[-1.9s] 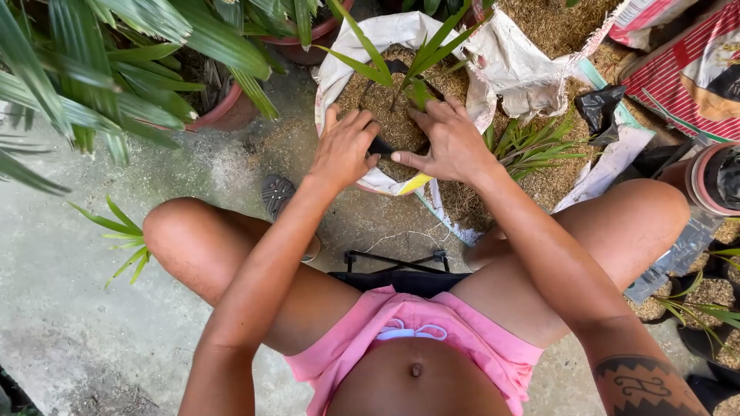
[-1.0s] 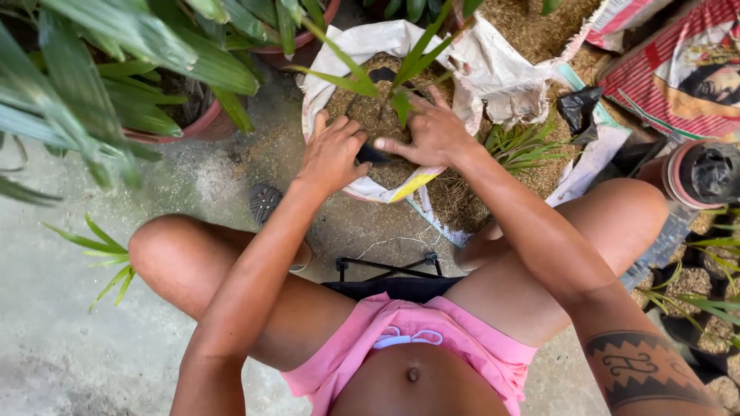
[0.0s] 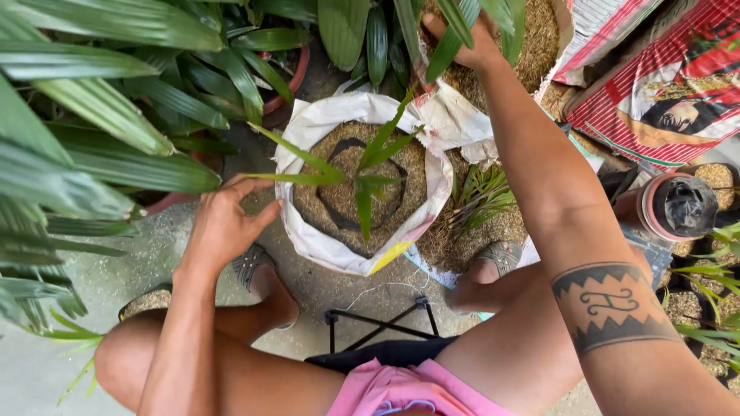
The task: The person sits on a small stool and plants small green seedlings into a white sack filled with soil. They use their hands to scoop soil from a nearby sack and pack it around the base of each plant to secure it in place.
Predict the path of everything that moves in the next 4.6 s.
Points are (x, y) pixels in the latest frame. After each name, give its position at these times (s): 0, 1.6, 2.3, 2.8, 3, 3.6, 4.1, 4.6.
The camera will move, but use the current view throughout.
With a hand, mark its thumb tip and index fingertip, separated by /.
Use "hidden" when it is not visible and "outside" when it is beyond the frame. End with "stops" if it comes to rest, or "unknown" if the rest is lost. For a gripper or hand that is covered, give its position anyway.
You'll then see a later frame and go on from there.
right hand: (424, 19)/(454, 20) (481, 48)/(493, 40) unknown

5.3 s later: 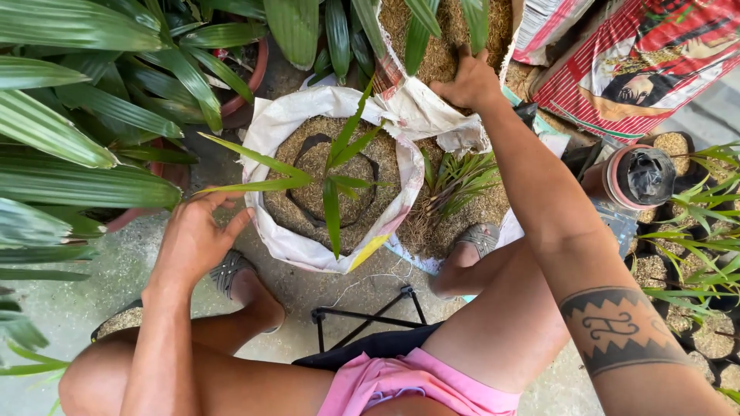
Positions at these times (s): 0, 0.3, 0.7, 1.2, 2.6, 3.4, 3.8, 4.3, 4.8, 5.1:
left hand: (250, 212)/(239, 199) (251, 214)/(234, 208) (249, 211)/(248, 192) (249, 212)/(246, 193) (242, 209)/(238, 191) (227, 219)/(223, 199) (229, 218)/(224, 199) stops
right hand: (427, 84)/(465, 65) (461, 26)/(475, 31) (435, 7)/(439, 6) (436, 36)/(445, 16) (442, 57)/(443, 63) (337, 134)/(340, 128) (333, 138)/(332, 130) (331, 149)/(327, 138) (319, 149)/(313, 136) (322, 158)/(314, 151)

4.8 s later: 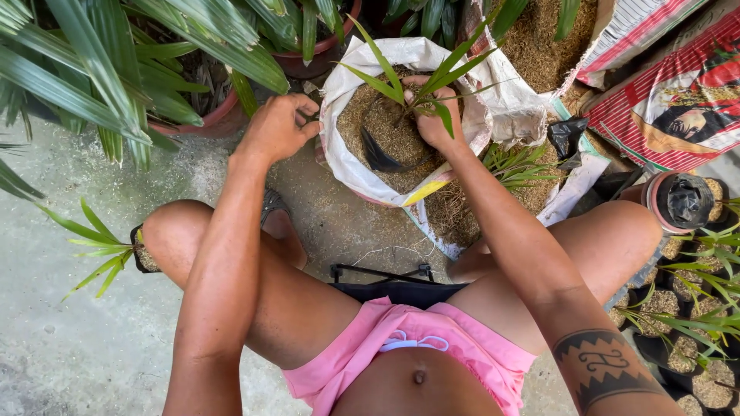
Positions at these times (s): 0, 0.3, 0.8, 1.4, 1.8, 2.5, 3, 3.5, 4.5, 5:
right hand: (407, 89)/(403, 77) (407, 97)/(400, 91) (416, 85)/(403, 80) (419, 140)/(411, 120) (405, 150)/(403, 136) (397, 138)/(391, 129) (408, 159)/(393, 147) (392, 168)/(375, 137) (423, 115)/(405, 105) (404, 96)/(407, 99)

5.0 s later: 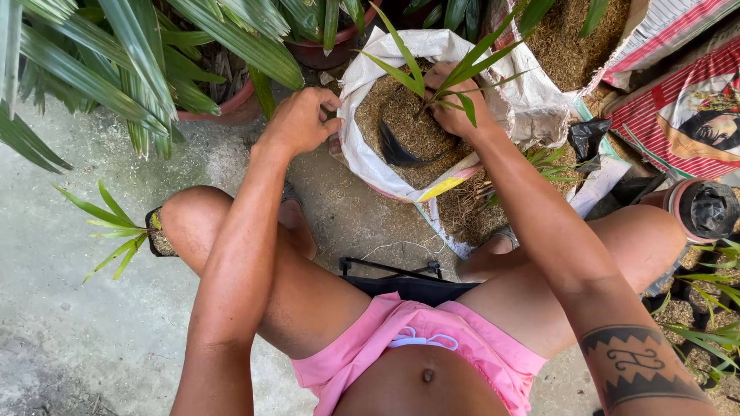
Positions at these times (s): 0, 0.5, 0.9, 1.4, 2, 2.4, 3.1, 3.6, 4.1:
right hand: (425, 92)/(429, 95) (422, 88)/(424, 91) (429, 90)/(424, 94) (462, 128)/(456, 129) (368, 167)/(390, 135) (350, 129)/(387, 106) (354, 125)/(385, 87) (446, 128)/(431, 115) (444, 115)/(434, 109)

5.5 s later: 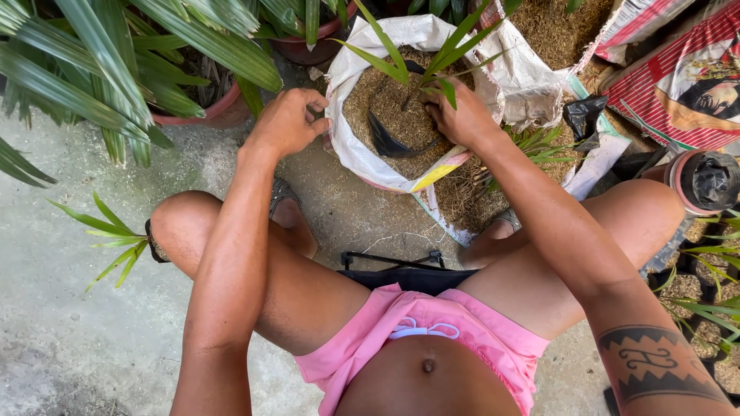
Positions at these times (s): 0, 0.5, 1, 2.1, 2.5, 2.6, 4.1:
left hand: (330, 125)/(328, 108) (330, 126)/(327, 108) (328, 128)/(326, 110) (328, 131)/(326, 114) (328, 139)/(327, 121) (332, 143)/(334, 125) (408, 169)/(414, 159)
right hand: (428, 107)/(424, 95) (449, 117)/(426, 106) (460, 138)/(438, 136) (458, 136)/(430, 124) (458, 149)/(434, 137) (458, 146)/(434, 135) (437, 152)/(434, 155)

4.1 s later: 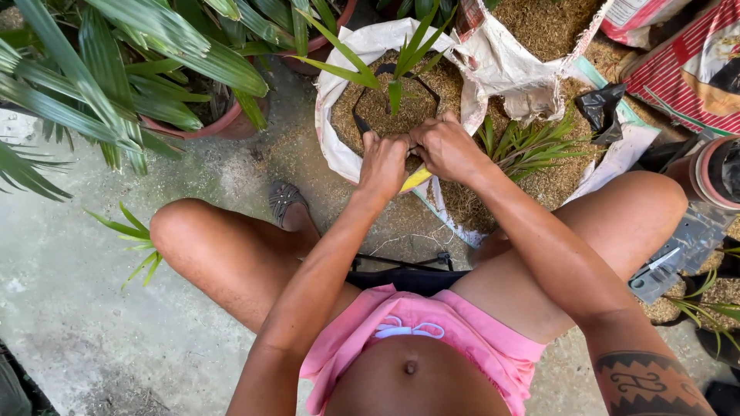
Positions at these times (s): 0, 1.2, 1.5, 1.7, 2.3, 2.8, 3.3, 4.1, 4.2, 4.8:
left hand: (399, 170)/(403, 160) (432, 122)/(427, 98) (439, 110)/(428, 95) (440, 112)/(429, 98) (440, 112)/(429, 92) (360, 136)/(363, 122) (390, 71)/(393, 73) (370, 81)/(372, 75) (370, 84)/(369, 74) (364, 84)/(363, 84)
right hand: (418, 152)/(416, 155) (446, 125)/(440, 122) (442, 115)/(436, 114) (443, 117)/(438, 116) (441, 104)/(437, 106) (441, 117)/(411, 98) (425, 115)/(399, 103) (398, 105)/(391, 95) (401, 102)/(378, 84) (401, 117)/(384, 102)

